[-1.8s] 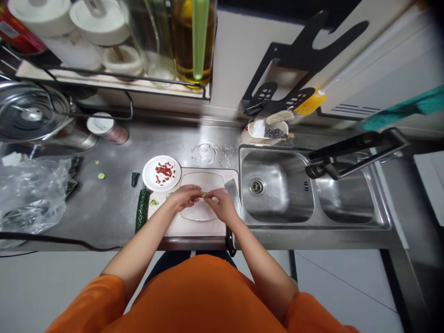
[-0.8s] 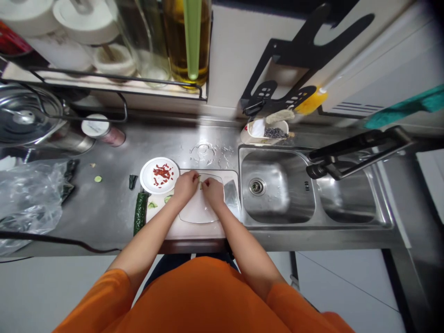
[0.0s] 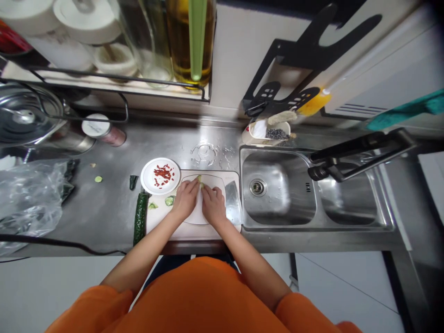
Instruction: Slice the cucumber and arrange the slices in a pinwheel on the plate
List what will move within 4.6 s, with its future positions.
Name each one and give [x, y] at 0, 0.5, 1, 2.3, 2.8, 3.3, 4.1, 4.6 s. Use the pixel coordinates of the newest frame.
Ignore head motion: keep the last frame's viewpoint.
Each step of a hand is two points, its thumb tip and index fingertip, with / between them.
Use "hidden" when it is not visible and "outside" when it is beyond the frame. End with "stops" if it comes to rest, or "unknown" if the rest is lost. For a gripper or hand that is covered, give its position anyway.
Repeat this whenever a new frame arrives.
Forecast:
thin cucumber slice: hidden hidden hidden [168, 201] [177, 202] [188, 203] [196, 201] [197, 198]
left hand: [195, 191]/[201, 182] [198, 191]/[203, 182] [198, 192]/[203, 181] [168, 205]/[166, 202] unknown
right hand: [206, 197]/[202, 187] [205, 197]/[201, 187] [205, 197]/[201, 187] [208, 212]/[205, 204] [206, 212]/[201, 206] [191, 205]/[191, 203] [200, 201]/[201, 201] [202, 199]/[203, 198]

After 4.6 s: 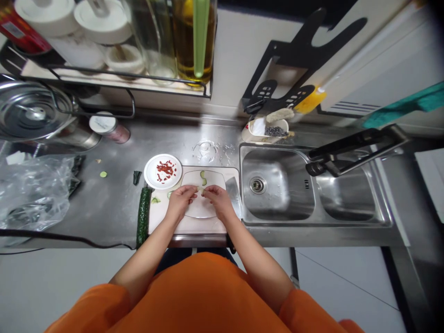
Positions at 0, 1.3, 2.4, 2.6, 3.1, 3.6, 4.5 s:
thin cucumber slice: [199, 191] [203, 177] stops
left hand: [198, 187]/[196, 188] [198, 179]/[199, 179] [197, 181]/[197, 177] [197, 181]/[197, 178] [183, 181]/[184, 180] [169, 198]/[167, 193] [167, 196]/[167, 195]
right hand: [204, 192]/[205, 192] [211, 176]/[207, 177] [209, 174]/[208, 176] [209, 174]/[207, 176] [216, 181]/[212, 183] [210, 202]/[207, 204] [207, 205]/[205, 207]

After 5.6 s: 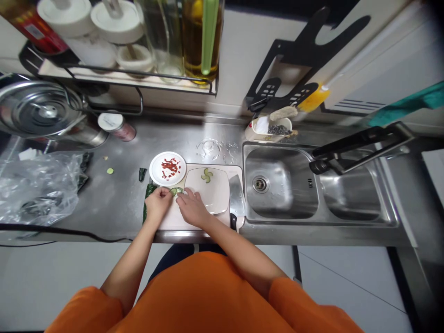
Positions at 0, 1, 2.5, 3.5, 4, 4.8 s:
thin cucumber slice: [174, 191] [209, 196] [220, 189] stops
left hand: [170, 193]/[169, 193] [207, 191]/[209, 198] [216, 191]/[217, 188] [220, 194]/[222, 193] [219, 194]/[221, 193] [178, 192]/[178, 187]
right hand: [183, 204]/[178, 203] [214, 194]/[213, 195] [225, 186]/[224, 188] [229, 201]/[225, 189] stops

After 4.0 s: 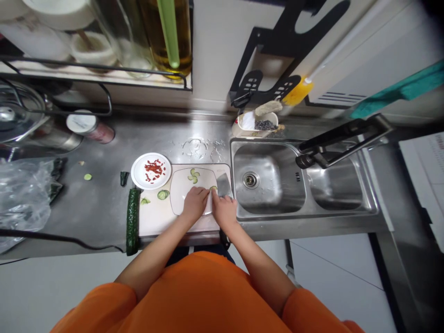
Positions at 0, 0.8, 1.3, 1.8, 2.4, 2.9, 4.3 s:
thin cucumber slice: hidden [164, 193] [162, 194] [171, 197] [200, 203] [206, 199] [210, 190]
left hand: [207, 194]/[210, 192] [163, 195]/[163, 190] [159, 197]/[158, 194] [169, 199]/[167, 199] [197, 195]/[197, 204] [205, 196]/[204, 193] [206, 186]/[208, 186]
right hand: [216, 200]/[214, 188] [215, 201]/[214, 190] [209, 204]/[207, 194] [199, 203]/[196, 199] [205, 203]/[202, 204] [210, 202]/[209, 204] [215, 193]/[213, 195]

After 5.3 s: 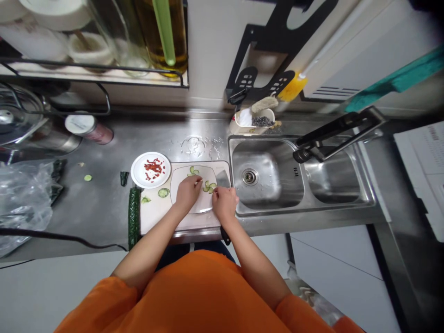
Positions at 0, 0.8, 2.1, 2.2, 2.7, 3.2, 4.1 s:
thin cucumber slice: hidden [162, 193] [187, 200] [189, 202] [192, 205] [196, 204] [196, 205]
left hand: [199, 181]/[201, 180] [159, 194]/[159, 191] [185, 200]/[183, 200] [189, 203]/[188, 202] [192, 196]/[191, 202] [192, 201]/[193, 199] [191, 200]/[193, 201]
right hand: [216, 192]/[214, 193] [205, 201]/[205, 204] [194, 202]/[192, 196] [194, 201]/[192, 198] [198, 203]/[196, 205] [202, 206]/[199, 203] [199, 216]/[195, 211]

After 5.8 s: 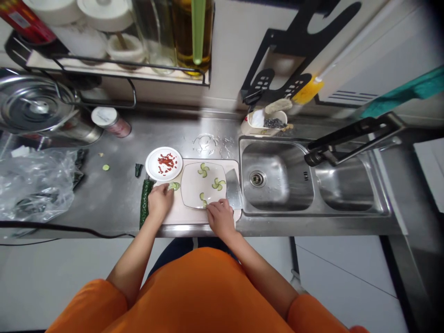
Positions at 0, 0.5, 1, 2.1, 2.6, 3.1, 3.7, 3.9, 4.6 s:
thin cucumber slice: [173, 187] [174, 186] [200, 195] [202, 200] stops
left hand: [171, 189]/[169, 185] [173, 188]/[170, 188] [200, 193]/[197, 193] [198, 201]/[199, 200] [199, 202]/[200, 202] [198, 201]/[201, 202] [198, 201]/[201, 202] [188, 196]/[190, 196] [173, 188]/[171, 188]
right hand: [209, 210]/[206, 208] [207, 207]/[203, 205] [202, 193]/[201, 195] [208, 195]/[205, 197] [207, 194]/[206, 196] [206, 195]/[206, 197] [208, 195]/[208, 198] [210, 196]/[210, 198] [210, 200]/[210, 203]

